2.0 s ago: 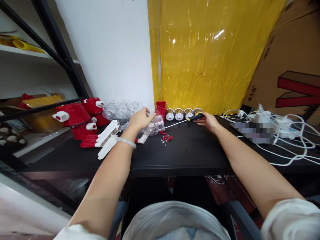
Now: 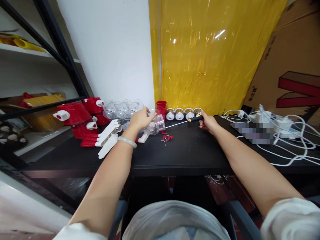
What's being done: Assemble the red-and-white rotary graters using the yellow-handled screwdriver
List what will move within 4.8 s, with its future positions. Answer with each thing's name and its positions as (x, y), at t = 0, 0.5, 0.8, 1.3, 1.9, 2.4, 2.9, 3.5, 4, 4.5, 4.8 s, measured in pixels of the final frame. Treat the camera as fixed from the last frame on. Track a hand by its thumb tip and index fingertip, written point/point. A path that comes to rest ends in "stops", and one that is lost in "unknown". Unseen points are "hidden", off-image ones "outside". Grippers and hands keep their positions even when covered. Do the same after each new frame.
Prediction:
yellow-and-black screwdriver: (185, 121) (190, 118) (189, 119) (186, 128) (186, 131) (187, 133) (183, 135) (181, 137) stops
clear plastic grater housing: (155, 123) (152, 119) (149, 109) (176, 106) (183, 112) (182, 113) stops
left hand: (157, 114)/(149, 114) (151, 110)/(145, 114) (144, 100)/(140, 106) (172, 103)/(170, 110) (180, 111)/(179, 114) (179, 113)/(179, 117) (172, 110)/(170, 118) (175, 112)/(170, 120) (177, 116)/(172, 121) (172, 118)/(166, 118) (109, 98)/(97, 90)
right hand: (201, 111)/(200, 119) (209, 112)/(205, 118) (207, 113)/(203, 118) (201, 114)/(199, 119) (201, 115)/(199, 119) (200, 116)/(199, 119) (195, 120)/(196, 124) (192, 124)/(193, 127) stops

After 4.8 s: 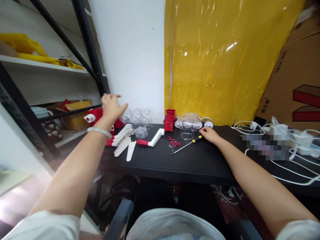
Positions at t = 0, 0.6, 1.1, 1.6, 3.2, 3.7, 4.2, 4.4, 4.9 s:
clear plastic grater housing: (189, 123) (189, 123) (189, 123) (189, 123) (208, 110) (197, 114) (195, 116) (189, 115) (183, 113)
red grater base with white knob: (96, 117) (97, 117) (96, 118) (125, 104) (183, 127) (183, 127) (186, 127) stops
left hand: (128, 105)/(119, 98) (103, 117)/(80, 114) (104, 118)/(83, 116) (134, 111)/(114, 95) (188, 133)/(179, 120) (188, 133)/(177, 122) (183, 120)/(179, 118) (178, 112)/(177, 113) (180, 114)/(177, 112)
right hand: (199, 131)/(200, 133) (198, 131)/(199, 133) (198, 131)/(198, 133) (199, 120)/(203, 117) (203, 114)/(213, 111) (196, 120)/(204, 110) (201, 122)/(200, 110) (198, 121)/(194, 112) (195, 120)/(188, 111)

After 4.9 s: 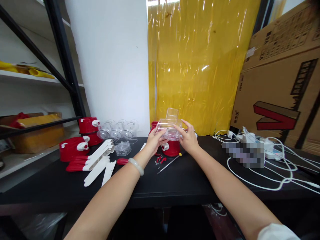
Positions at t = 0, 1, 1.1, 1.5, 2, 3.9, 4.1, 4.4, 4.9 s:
clear plastic grater housing: (170, 127) (175, 127) (176, 127) (174, 127) (162, 123) (171, 123) (172, 124) (171, 126) (171, 127)
left hand: (166, 129)/(163, 127) (179, 145)/(169, 127) (179, 145)/(169, 127) (178, 144)/(166, 126) (160, 126)/(163, 126) (169, 135)/(166, 128) unknown
right hand: (181, 134)/(174, 125) (173, 140)/(182, 120) (172, 141)/(182, 120) (177, 134)/(182, 119) (178, 133)/(176, 119) (174, 118)/(174, 111) (169, 117)/(176, 105) (167, 116)/(174, 106) (169, 116)/(173, 108)

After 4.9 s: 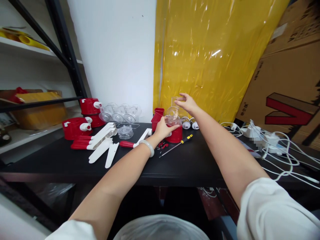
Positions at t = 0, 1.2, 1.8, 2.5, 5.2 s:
right hand: (174, 102)/(178, 94) (172, 104)/(180, 99) (175, 101)/(175, 99) (171, 101)/(176, 98) (184, 90)/(185, 101)

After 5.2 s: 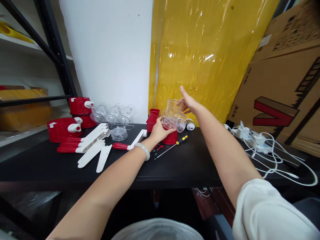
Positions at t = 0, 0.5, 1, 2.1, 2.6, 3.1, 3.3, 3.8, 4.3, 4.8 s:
metal grater drum with white ends: (190, 125) (193, 118) (196, 110) (191, 114) (188, 116) (180, 118) (177, 117) (176, 117) stops
left hand: (175, 130)/(163, 118) (171, 132)/(165, 120) (174, 131)/(161, 116) (168, 124)/(163, 113) (167, 124)/(161, 110) stops

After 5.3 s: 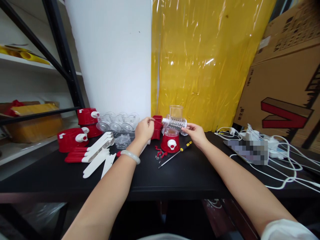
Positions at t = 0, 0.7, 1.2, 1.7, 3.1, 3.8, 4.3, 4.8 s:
white crank handle with red grip: (135, 149) (140, 149) (150, 131) (153, 127) (154, 126) (156, 125) (156, 129) (157, 131)
left hand: (152, 123)/(154, 122) (148, 142)/(144, 139) (154, 124)/(151, 122) (157, 125)/(154, 122) (160, 125)/(159, 118) (162, 125)/(160, 116) (161, 125)/(160, 117) (147, 148)/(150, 144)

